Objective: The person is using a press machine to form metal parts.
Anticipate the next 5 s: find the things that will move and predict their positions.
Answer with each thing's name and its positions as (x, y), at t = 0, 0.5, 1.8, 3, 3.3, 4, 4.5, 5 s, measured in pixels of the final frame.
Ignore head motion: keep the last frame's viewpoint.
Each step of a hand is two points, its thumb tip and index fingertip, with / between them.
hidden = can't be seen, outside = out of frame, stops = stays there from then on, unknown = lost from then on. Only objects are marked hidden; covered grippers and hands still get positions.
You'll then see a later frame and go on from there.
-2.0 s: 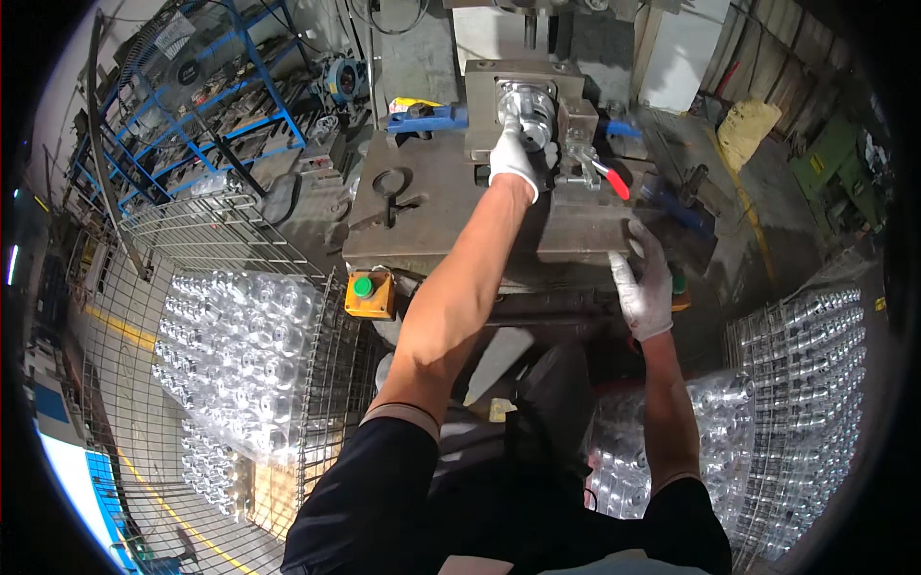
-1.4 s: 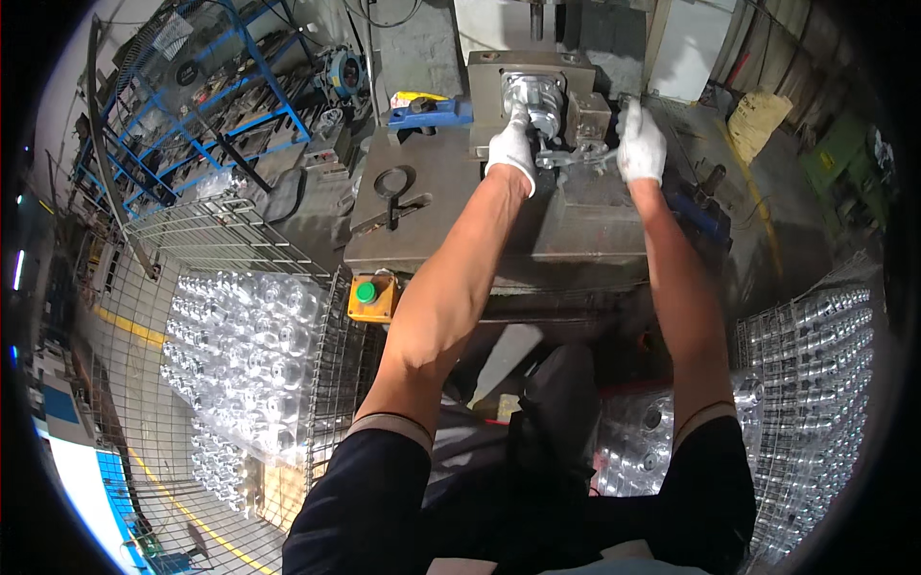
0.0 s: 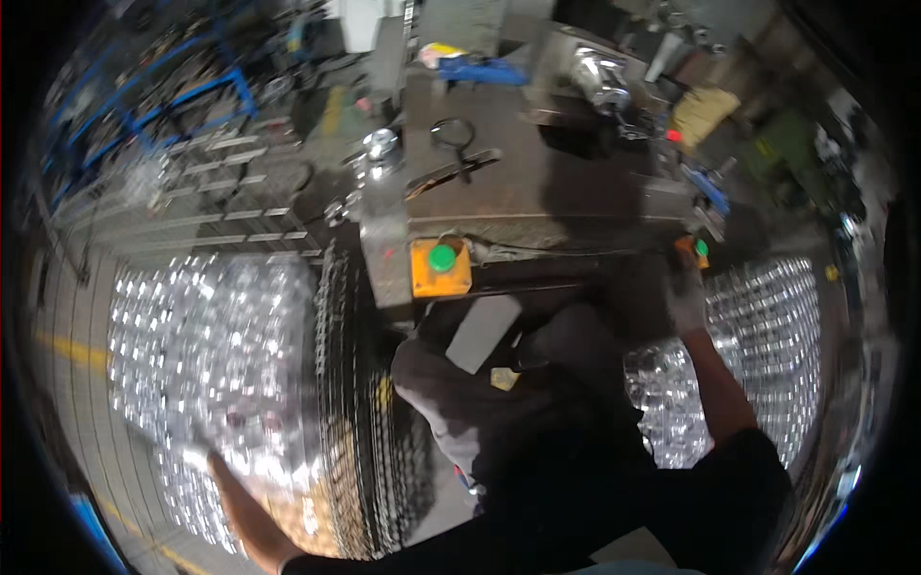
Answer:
shiny metal cup-shaped part: (602, 79) (602, 79) (632, 215) (736, 365) (740, 366) (729, 363) (733, 358) hidden
shiny metal cup-shaped part: hidden (165, 432) (483, 379) (597, 331) (614, 314) (595, 299) (619, 247) (615, 97)
red-handled toggle clamp: (669, 134) (678, 141) (684, 160) stops
left hand: (194, 418)/(176, 430) (171, 423)/(162, 435) (441, 403)/(439, 361) (573, 322)/(574, 307) (584, 317)/(582, 299) (561, 307)/(569, 273) (584, 247)/(584, 221) (606, 97)/(594, 102)
right hand: (671, 277)/(686, 252) (674, 143)/(681, 128) (605, 234)/(653, 196) (732, 368)/(740, 356) (727, 362)/(734, 351) (726, 363)/(732, 353) (732, 351)/(746, 338) (687, 299)/(695, 273)

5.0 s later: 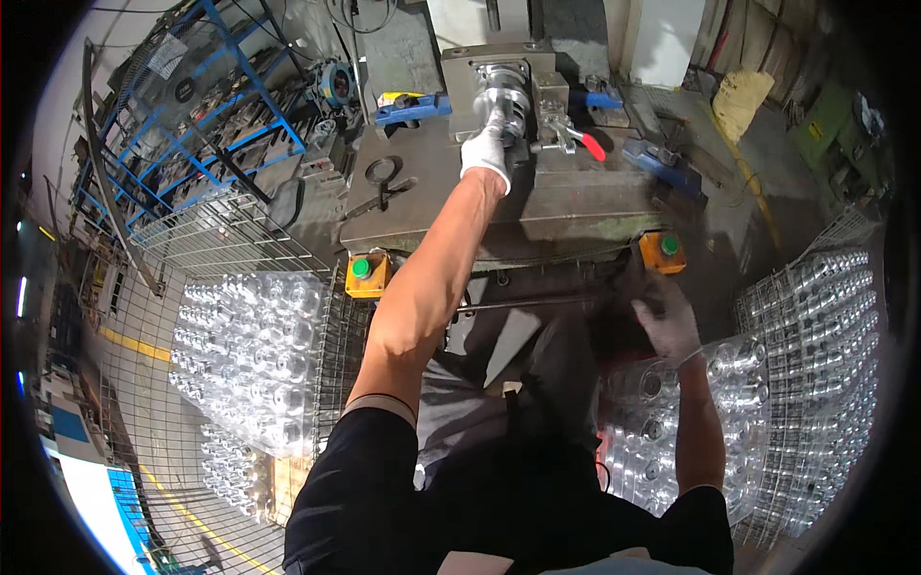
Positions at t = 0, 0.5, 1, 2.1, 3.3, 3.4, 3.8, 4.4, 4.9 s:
shiny metal cup-shaped part: (502, 103) (500, 88) (501, 89) (501, 89) (501, 89) (501, 89) (508, 97) (591, 248) (749, 355)
shiny metal cup-shaped part: hidden hidden hidden hidden (196, 378) (190, 377) (229, 372) (391, 346) (466, 343)
red-handled toggle clamp: (589, 144) (589, 144) (582, 126) (602, 120) (573, 133) (591, 145) stops
left hand: (500, 106)/(503, 114) (508, 89)/(510, 105) (498, 89)/(504, 110) (335, 333)/(311, 319) (204, 365)/(190, 380) (195, 364)/(184, 379) (222, 371)/(218, 369) (347, 352)/(372, 330) (433, 335)/(451, 326)
right hand: (642, 305)/(655, 274) (591, 196)/(610, 162) (594, 80)/(590, 101) (642, 276)/(666, 244) (535, 130)/(574, 103) (497, 111)/(541, 82) (495, 107)/(535, 106) (565, 271)/(618, 238) (738, 356)/(764, 349)

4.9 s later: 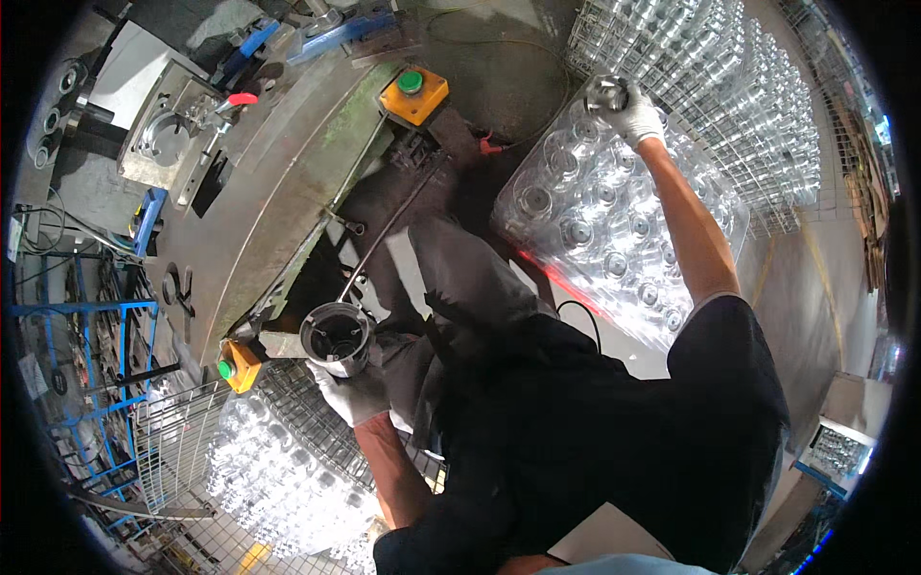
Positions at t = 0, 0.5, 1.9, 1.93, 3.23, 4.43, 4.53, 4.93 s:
shiny metal cup-shaped part: (607, 96) (589, 111) hidden hidden hidden hidden hidden hidden
shiny metal cup-shaped part: (338, 339) (281, 332) (187, 125) (184, 127) (162, 143) stops
red-handled toggle clamp: (239, 101) hidden (245, 98) (245, 96) (256, 66) (288, 37) (303, 13) (261, 80)
left hand: (310, 362)/(319, 336) (284, 347)/(271, 320) (195, 135)/(202, 121) (189, 138)/(201, 123) (269, 353)/(225, 359) (265, 495)/(263, 512) stops
right hand: (596, 106)/(619, 79) (574, 117)/(582, 89) (251, 107)/(251, 77) (239, 94)/(241, 71) (408, 120)/(405, 74) (291, 41)/(286, 13) (302, 21)/outside (278, 76)/(283, 39)

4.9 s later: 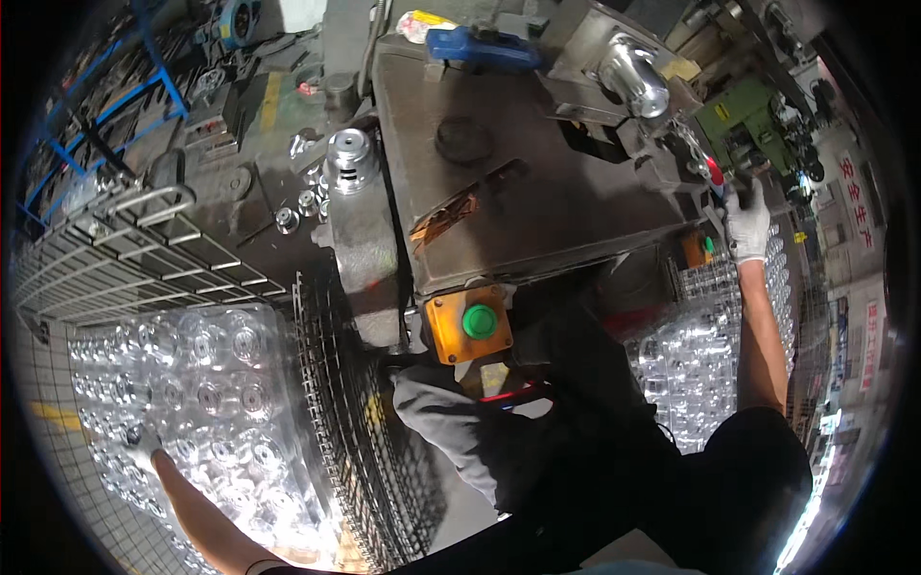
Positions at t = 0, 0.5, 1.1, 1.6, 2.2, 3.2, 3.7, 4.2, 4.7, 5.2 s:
shiny metal cup-shaped part: (635, 78) (626, 65) (635, 105) (711, 276) (732, 351) hidden hidden hidden hidden hidden
shiny metal cup-shaped part: (134, 434) (136, 464) (294, 488) (551, 410) (629, 356) (642, 122) (618, 72) (600, 64) (634, 73) (634, 73)
red-handled toggle clamp: (712, 170) (711, 168) (711, 168) (711, 168) (711, 168) (711, 168) (711, 168) (682, 146) (687, 132) (687, 132)
left hand: (138, 420)/(124, 436) (127, 464)/(119, 479) (287, 510)/(256, 481) (499, 467)/(482, 400) (610, 366)/(589, 336) (622, 101)/(634, 103) (606, 66)/(604, 78) (584, 63)/(591, 78) (615, 208)/(582, 176) (510, 334)/(479, 298)
right hand: (722, 185)/(731, 169) (615, 67)/(631, 70) (617, 106)/(638, 102) (688, 300)/(725, 262) (723, 356)/(736, 345) (695, 307)/(703, 283) (698, 280)/(706, 249) (706, 119)/(686, 114) (700, 184)/(699, 166) (678, 244)/(694, 220)

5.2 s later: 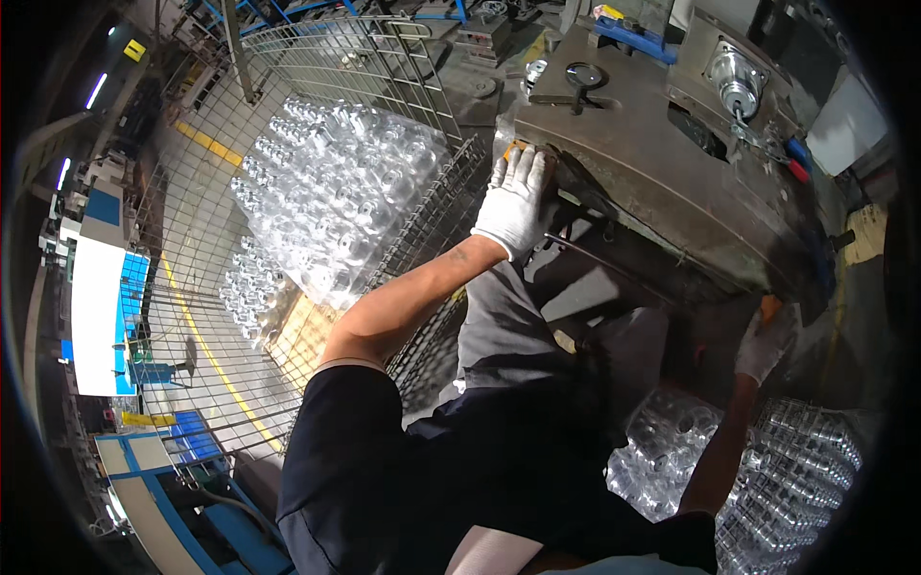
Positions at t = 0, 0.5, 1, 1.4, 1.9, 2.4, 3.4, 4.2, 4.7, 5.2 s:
shiny metal cup-shaped part: (735, 82) (735, 82) (735, 82) (735, 82) (740, 81) (699, 109) (763, 414) (712, 517) hidden hidden
shiny metal cup-shaped part: hidden hidden hidden (359, 115) (335, 110) (335, 173) (628, 291) (641, 286) (712, 127) (736, 86)
red-handled toggle clamp: (794, 168) (794, 168) (804, 201) (810, 225) (792, 193) stops
left hand: (553, 207)/(540, 154) (476, 222)/(455, 193) (375, 153)/(350, 143) (372, 116)/(350, 113) (347, 102)/(328, 103) (332, 178)/(327, 167) (610, 278)/(617, 244) (625, 273)/(636, 261) (691, 108)/(710, 113) (737, 85)/(728, 97)
right hand: (762, 310)/(789, 299) (740, 320)/(779, 312) (794, 196)/(813, 183) (806, 231)/(823, 229) (727, 92)/(772, 116) (677, 113)/(725, 117) (738, 410)/(770, 420) (707, 509)/(726, 508) (756, 409)/(784, 400) (753, 292)/(785, 272)

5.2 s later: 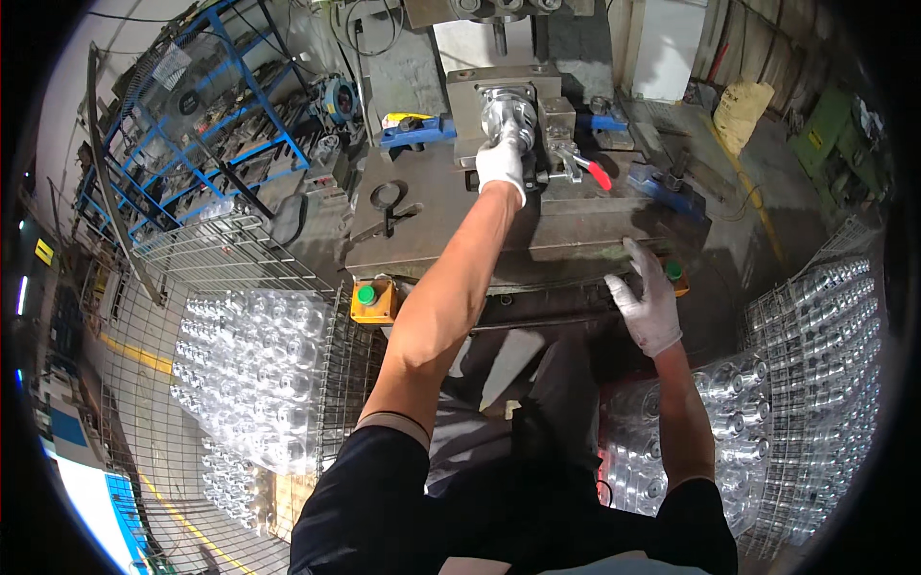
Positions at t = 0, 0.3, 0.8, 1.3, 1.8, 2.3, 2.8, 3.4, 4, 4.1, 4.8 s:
shiny metal cup-shaped part: (508, 119) (507, 114) (508, 114) (506, 116) (506, 116) (506, 116) (506, 116) (506, 116) (503, 149) (486, 166) (735, 368)
shiny metal cup-shaped part: hidden hidden hidden hidden hidden hidden hidden (233, 331) (215, 332) (204, 331) (295, 311)
red-handled toggle clamp: (596, 172) (596, 172) (593, 152) (595, 146) (595, 146) (595, 146) (608, 147) (598, 173) stops
left hand: (508, 118)/(512, 131) (505, 116)/(516, 129) (496, 113)/(514, 124) (414, 273)/(389, 243) (413, 323)/(382, 284) (388, 380)/(360, 364) (280, 376)/(268, 371) (240, 324)/(222, 325) (220, 325)/(208, 326) (208, 323)/(197, 325) (289, 364)/(302, 342)
right hand: (611, 280)/(631, 241) (598, 234)/(618, 201) (601, 113)/(593, 130) (638, 243)/(651, 220) (642, 278)/(662, 249) (610, 302)/(636, 270) (605, 141)/(617, 140) (524, 183)/(565, 145) (491, 153)/(541, 135) (480, 176)/(524, 153) (704, 373)/(761, 360)

